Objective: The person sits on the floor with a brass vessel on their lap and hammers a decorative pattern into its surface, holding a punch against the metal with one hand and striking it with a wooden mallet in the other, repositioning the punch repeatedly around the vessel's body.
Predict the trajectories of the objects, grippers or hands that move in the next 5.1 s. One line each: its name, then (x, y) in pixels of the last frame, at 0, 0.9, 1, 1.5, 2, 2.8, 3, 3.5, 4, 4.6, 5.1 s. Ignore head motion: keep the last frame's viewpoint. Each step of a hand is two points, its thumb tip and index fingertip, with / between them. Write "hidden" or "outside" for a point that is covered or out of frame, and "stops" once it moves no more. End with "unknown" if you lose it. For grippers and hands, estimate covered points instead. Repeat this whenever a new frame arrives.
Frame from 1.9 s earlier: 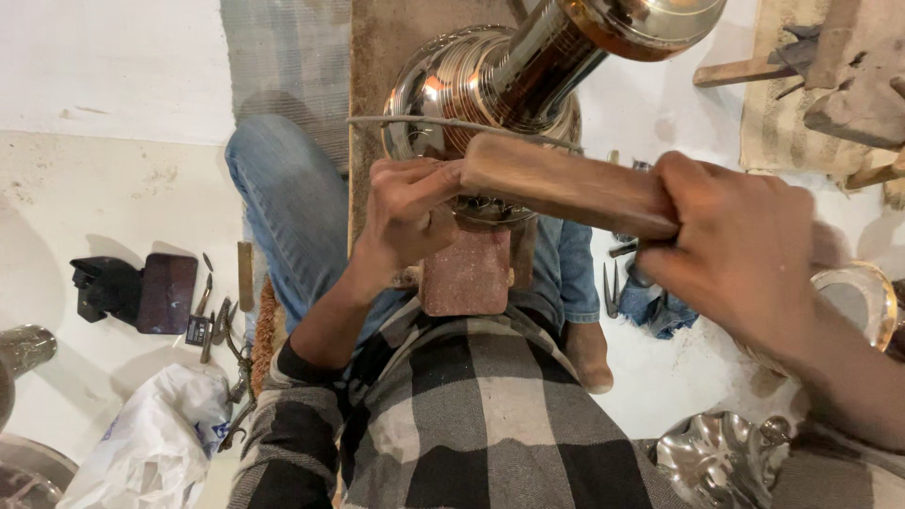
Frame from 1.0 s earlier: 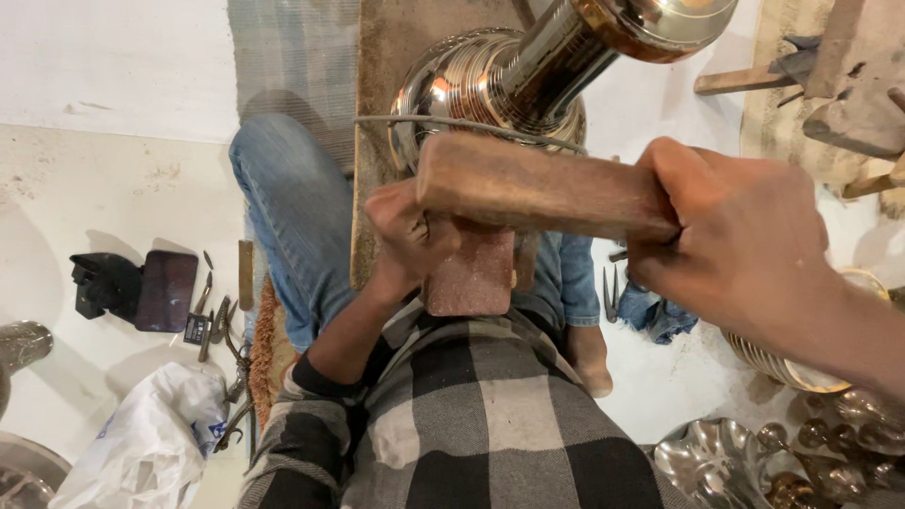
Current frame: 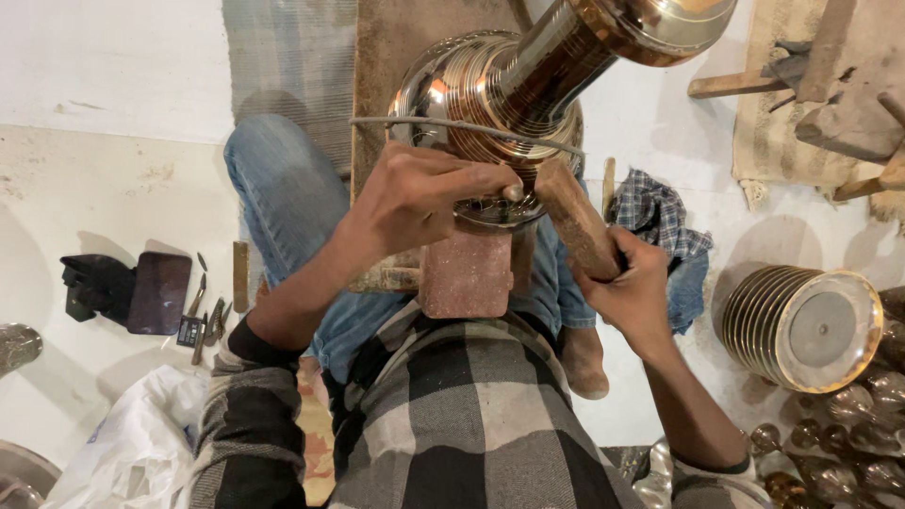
wooden mallet stick: (583, 226) (620, 224) (638, 214) (603, 215) (594, 216) (632, 190) (615, 199) (608, 256) (592, 279) (641, 202) (636, 215)
small metal punch: (505, 192) (481, 198) (478, 198) (434, 194) (472, 175) (504, 181) (512, 182) (529, 185) (540, 218) (496, 191) (509, 188)
left hand: (472, 188)/(509, 175) (484, 215)/(485, 174) (466, 206)/(478, 178) (421, 194)/(429, 170) (470, 179)/(469, 148) (452, 201)/(454, 198) (455, 213)/(465, 202) (458, 192)/(531, 163) (496, 188)/(554, 202) (461, 213)/(487, 180) (475, 222)/(458, 216)
right hand: (578, 265)/(587, 251) (628, 253)/(644, 216) (642, 253)/(660, 208) (638, 252)/(647, 219) (553, 265)/(570, 229) (651, 234)/(579, 175) (650, 232)/(604, 177) (590, 301)/(630, 243) (584, 313)/(620, 282) (661, 266)/(694, 189) (657, 242)/(592, 193)

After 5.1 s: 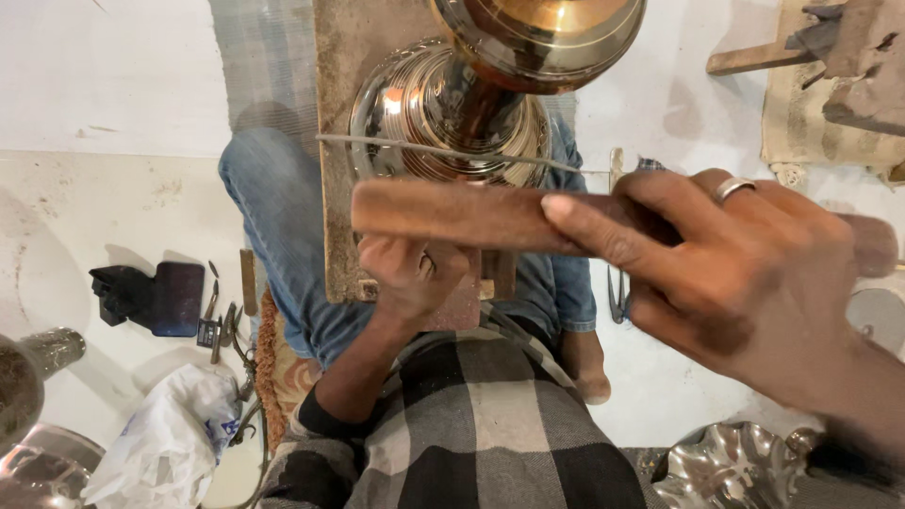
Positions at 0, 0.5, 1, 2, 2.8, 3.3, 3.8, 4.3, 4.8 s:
wooden mallet stick: (608, 226) (541, 238) (571, 264) (621, 189) (628, 184) (632, 228) (616, 248) (527, 182) (570, 175)
small metal punch: (489, 194) (502, 190) (516, 187) hidden hidden (473, 186) (416, 167) hidden hidden
left hand: (461, 228)/(444, 221) (432, 213)/(427, 190) (444, 195)/(515, 166) (438, 205)/(443, 172) (424, 201)/(436, 175) (454, 204)/(484, 151) (430, 174)/(425, 147) (415, 205)/(376, 187) (425, 204)/(434, 172)
right hand: (638, 252)/(554, 206) (607, 276)/(570, 225) (563, 304)/(597, 258) (627, 214)/(552, 161) (647, 232)/(573, 154) (676, 301)/(681, 223) (600, 292)/(640, 237) (593, 228)/(545, 153) (650, 236)/(570, 164)

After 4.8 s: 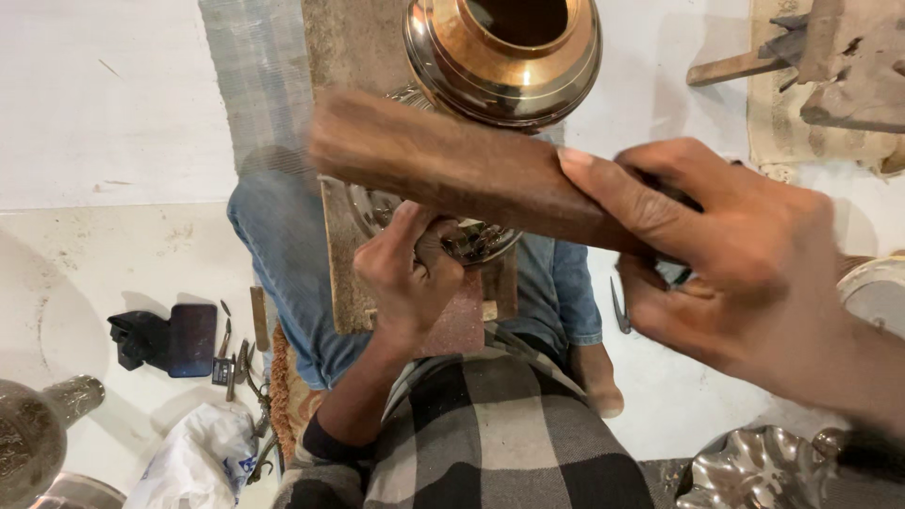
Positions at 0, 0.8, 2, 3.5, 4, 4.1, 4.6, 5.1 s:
wooden mallet stick: (559, 195) (601, 287) (548, 217) (592, 199) (599, 252) (597, 268) (638, 260) (586, 209)
small metal punch: hidden (511, 223) hidden hidden (484, 191) (498, 195) (493, 211) hidden
left hand: (425, 230)/(432, 200) (456, 202)/(530, 199) (436, 237)/(444, 233) (428, 224)/(430, 203) (447, 211)/(484, 182) (433, 204)/(491, 186) (448, 213)/(498, 196) (435, 221)/(442, 193)
right hand: (643, 248)/(557, 186) (571, 323)/(603, 286) (607, 261)/(538, 191) (603, 226)/(488, 164) (600, 297)/(621, 225) (596, 321)/(614, 256) (612, 305)/(626, 265) (631, 242)/(576, 167)

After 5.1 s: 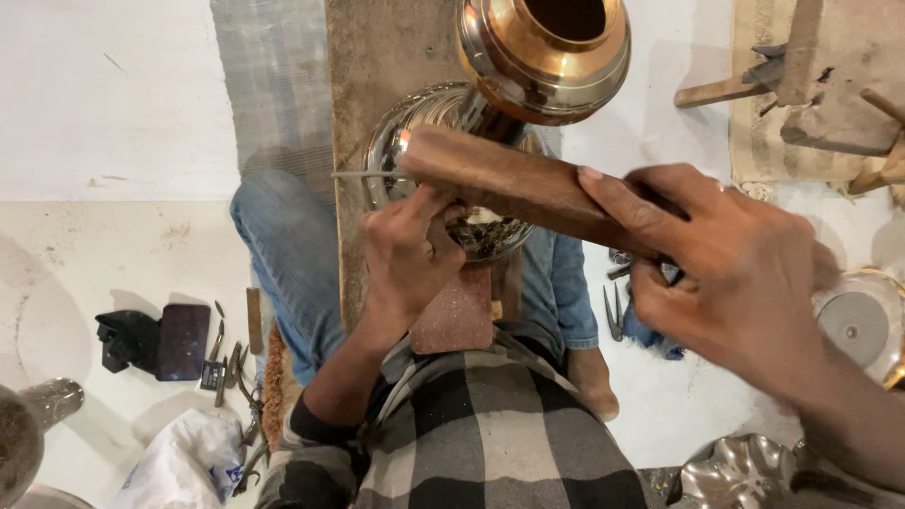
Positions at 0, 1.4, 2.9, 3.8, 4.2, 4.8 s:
wooden mallet stick: (594, 209) (593, 214) (598, 264) (594, 249) (627, 209) (585, 189)
small metal punch: hidden hidden (482, 189) (473, 207) hidden hidden
left hand: (441, 223)/(450, 195) (442, 250)/(443, 238) (444, 201)/(487, 174) (451, 204)/(488, 186) (436, 213)/(448, 189) (424, 229)/(404, 185)
right hand: (635, 243)/(587, 168) (545, 235)/(459, 199) (596, 306)/(619, 242) (620, 292)/(640, 228) (655, 254)/(587, 169) (591, 217)/(488, 156)

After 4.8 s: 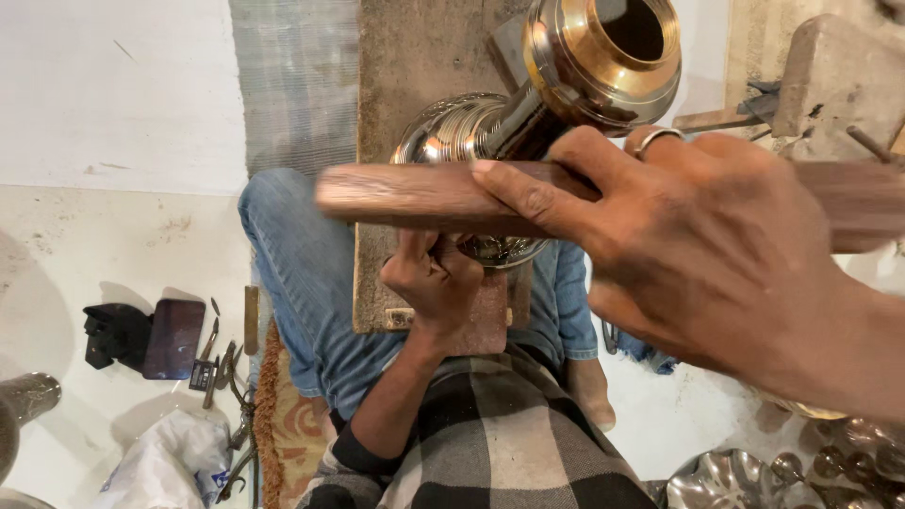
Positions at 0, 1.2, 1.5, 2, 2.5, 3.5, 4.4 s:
wooden mallet stick: (608, 201) (589, 274) (566, 295) (564, 322) (598, 338) (628, 206) (631, 284)
small metal punch: hidden (495, 191) (519, 220) (524, 261) (524, 258) (455, 221) (545, 238)
left hand: (436, 234)/(419, 190) (471, 210)/(507, 177) (473, 223)/(528, 211) (492, 220)/(531, 251) (495, 236)/(532, 258) (439, 217)/(469, 197) (501, 260)/(553, 236)
right hand: (611, 229)/(516, 165) (541, 310)/(561, 282) (537, 332)/(574, 287) (542, 339)/(583, 319) (573, 335)/(607, 317) (663, 241)/(607, 182) (574, 308)/(590, 299)

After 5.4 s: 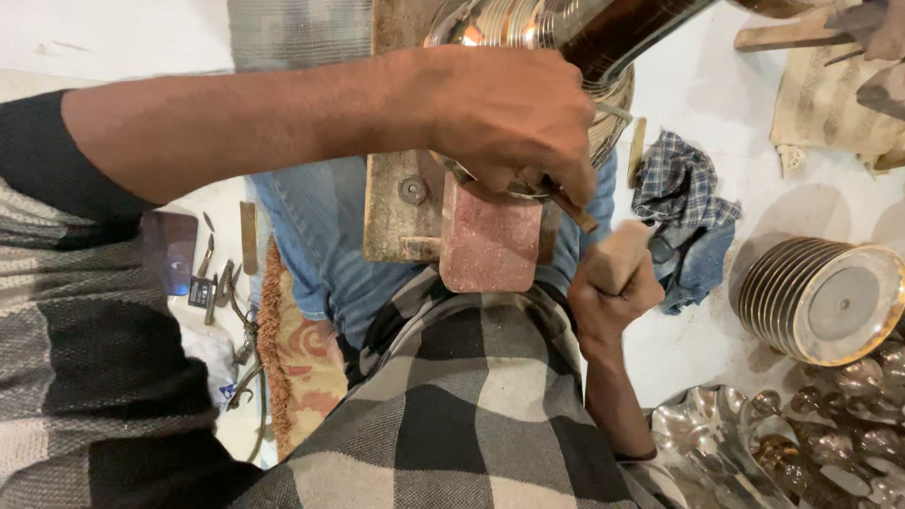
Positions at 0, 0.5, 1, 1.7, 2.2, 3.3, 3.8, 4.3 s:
wooden mallet stick: (615, 263) (636, 309) (699, 215) (671, 132) (665, 164) (668, 282) (704, 241) (662, 155)
small metal punch: (568, 206) (560, 211) (564, 163) (459, 150) (562, 149) (554, 203) (537, 184) (477, 152)
left hand: (545, 175)/(585, 204) (515, 177)/(542, 182) (532, 173)/(577, 143) (455, 144)/(478, 112) (515, 138)/(569, 125) (528, 179)/(569, 195) (512, 204)/(546, 169) (467, 141)/(492, 128)
right hand: (591, 250)/(606, 262) (606, 253)/(625, 261) (655, 245)/(678, 230) (722, 207)/(749, 163) (603, 218)/(620, 211) (629, 250)/(642, 258) (656, 251)/(681, 234) (708, 226)/(739, 186)

